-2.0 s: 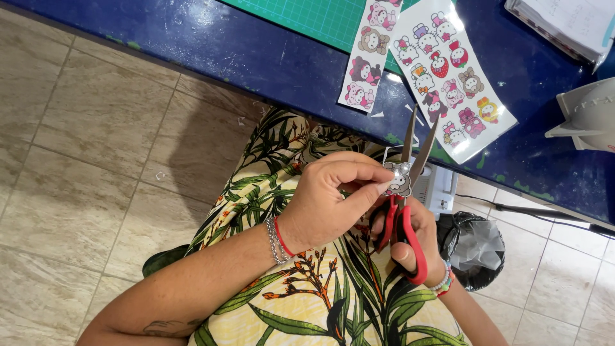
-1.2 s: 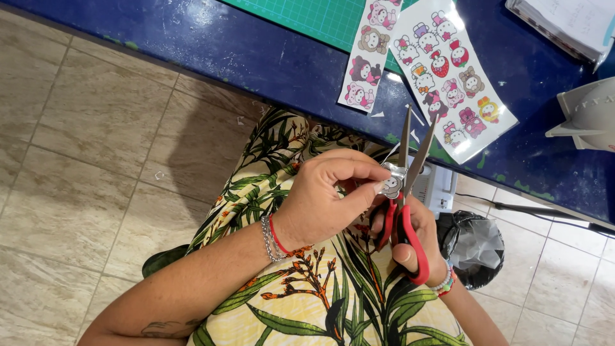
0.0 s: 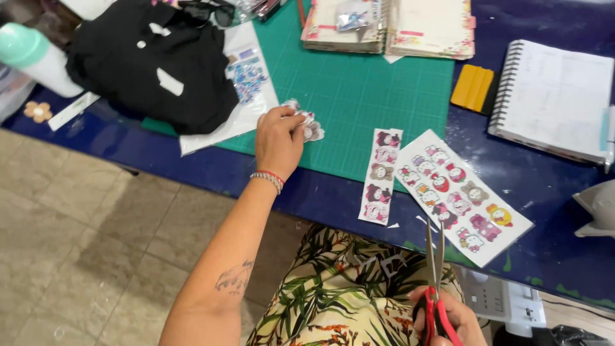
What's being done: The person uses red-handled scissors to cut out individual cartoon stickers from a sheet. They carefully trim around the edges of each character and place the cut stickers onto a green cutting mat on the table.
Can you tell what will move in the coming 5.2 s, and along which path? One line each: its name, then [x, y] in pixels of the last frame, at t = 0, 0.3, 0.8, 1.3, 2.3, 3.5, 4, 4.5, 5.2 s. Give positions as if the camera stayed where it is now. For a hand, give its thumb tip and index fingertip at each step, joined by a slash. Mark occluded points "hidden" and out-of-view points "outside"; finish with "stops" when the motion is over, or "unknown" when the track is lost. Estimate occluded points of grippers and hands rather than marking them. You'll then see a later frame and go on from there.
red-handled scissors: [433, 290] [455, 288] [416, 299] [412, 328] outside [411, 345] [423, 326] [409, 306] [413, 315]
narrow sticker strip: [381, 176] [380, 176] [372, 179] [385, 217] [405, 268] [405, 273] [399, 226] [380, 185] [380, 185]
pink character sticker: hidden hidden hidden hidden hidden hidden [368, 269] [379, 252] [403, 280]
left hand: [300, 124]/[305, 118] [395, 218]/[378, 168] [361, 225]/[366, 180] [367, 286]/[374, 236] [369, 326]/[389, 280] [370, 328]/[391, 279] [376, 282]/[391, 232] [384, 254]/[387, 240] [402, 281]/[403, 277]
right hand: [432, 328]/[408, 302] [453, 334]/[426, 290] [408, 338]/[397, 303] outside/[394, 318] outside outside outside/[408, 339] outside/[387, 300] outside/[395, 310]

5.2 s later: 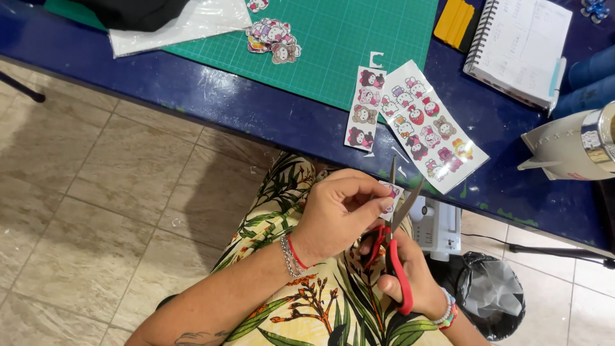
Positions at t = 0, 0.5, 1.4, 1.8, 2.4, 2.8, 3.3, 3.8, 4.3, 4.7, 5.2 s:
pink character sticker: [389, 199] [391, 202] [388, 198] [390, 200] [390, 201] [385, 202] [392, 210] [394, 212] [397, 213] [393, 211] [388, 208]
left hand: [388, 199]/[389, 196] [386, 205]/[394, 197] [384, 204]/[390, 194] [386, 205]/[392, 196] [388, 206]/[391, 196] [384, 196]/[387, 180] [389, 205]/[387, 197] [391, 208]/[386, 200] [393, 209]/[386, 201] [390, 206]/[387, 197] [387, 199]/[388, 189]
right hand: [384, 280]/[369, 232] [387, 279]/[373, 239] [389, 272]/[382, 256] [392, 273]/[376, 240] [392, 272]/[381, 252] [389, 274]/[371, 233] [394, 274]/[377, 241] [395, 272]/[379, 233] [396, 272]/[380, 247] stops

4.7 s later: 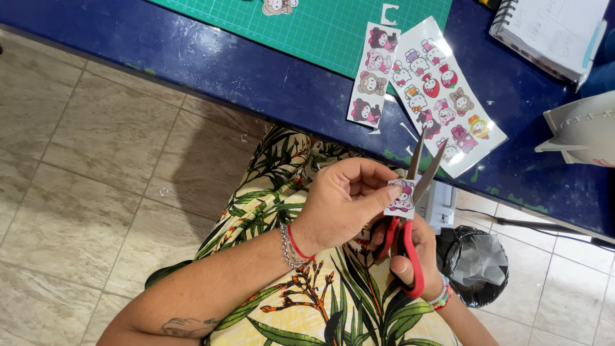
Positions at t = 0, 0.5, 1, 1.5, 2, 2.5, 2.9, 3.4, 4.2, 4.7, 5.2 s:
pink character sticker: [401, 198] [396, 194] [399, 191] [395, 184] [390, 180] [391, 185] [394, 186] [392, 182] [384, 178] [384, 186] [391, 187]
left hand: [398, 193]/[394, 181] [395, 185]/[396, 173] [402, 198]/[400, 186] [395, 191]/[392, 175] [388, 182]/[386, 169] [388, 188]/[389, 178] [391, 189]/[390, 178] [388, 182]/[389, 171] [381, 176]/[380, 156] [381, 183]/[383, 168] [386, 184]/[384, 173]
right hand: [400, 265]/[382, 230] [397, 266]/[380, 231] [405, 263]/[385, 218] [404, 263]/[382, 216] [400, 266]/[381, 218] [402, 264]/[379, 213] [404, 264]/[381, 218] [401, 262]/[382, 218] [395, 265]/[376, 224] [396, 266]/[376, 218] [399, 262]/[383, 235]

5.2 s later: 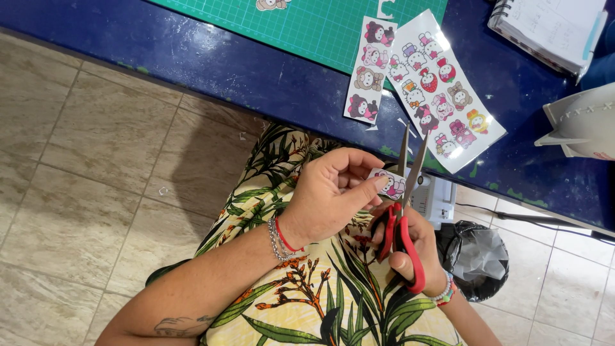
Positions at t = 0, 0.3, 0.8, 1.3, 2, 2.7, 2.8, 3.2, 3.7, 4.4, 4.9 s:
pink character sticker: [388, 184] [387, 179] [386, 169] [387, 170] [393, 168] [403, 172] [403, 171] [404, 176] [406, 179] [402, 176] [399, 172]
left hand: [383, 181]/[381, 170] [396, 197]/[384, 162] [386, 182]/[378, 162] [385, 184]/[382, 160] [391, 191]/[377, 157] [386, 181]/[385, 176] [386, 181]/[385, 177] [385, 177]/[383, 173] [384, 177]/[387, 173] [386, 183]/[386, 175] [391, 177]/[385, 172]
right hand: [397, 260]/[381, 232] [397, 259]/[382, 238] [395, 259]/[382, 239] [397, 260]/[375, 216] [394, 259]/[378, 237] [393, 262]/[367, 212] [395, 259]/[369, 215] [392, 263]/[370, 222] [390, 265]/[373, 239] [392, 261]/[376, 236] [395, 261]/[372, 215]

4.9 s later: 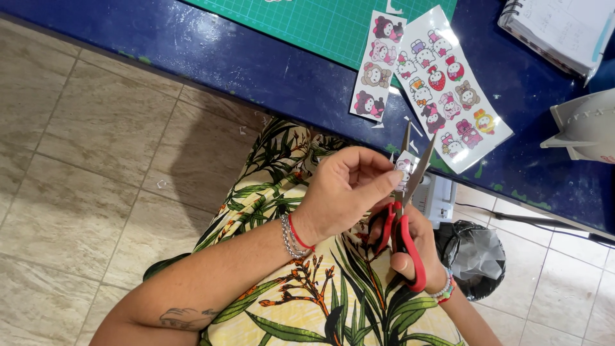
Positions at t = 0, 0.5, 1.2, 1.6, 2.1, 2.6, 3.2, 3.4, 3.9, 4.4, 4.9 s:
pink character sticker: [406, 171] [404, 173] [404, 177] [407, 179] [405, 177] [401, 179] [400, 180] [402, 183] [404, 183] [401, 178] [401, 186]
right hand: [400, 262]/[376, 213] [402, 259]/[380, 221] [405, 259]/[382, 212] [405, 257]/[387, 225] [403, 255]/[385, 234] [405, 255]/[381, 215] [401, 257]/[377, 208] [404, 255]/[382, 226] [404, 254]/[387, 223] [400, 250]/[385, 230] [402, 273]/[381, 235]

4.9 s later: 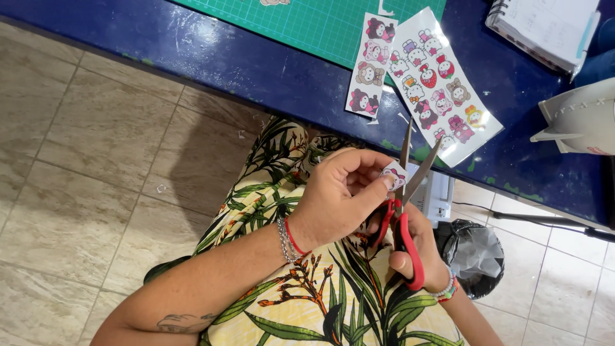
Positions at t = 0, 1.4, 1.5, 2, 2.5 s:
right hand: [398, 259]/[377, 226] [395, 258]/[375, 214] [394, 259]/[373, 214] [397, 257]/[371, 216] [402, 255]/[380, 214]

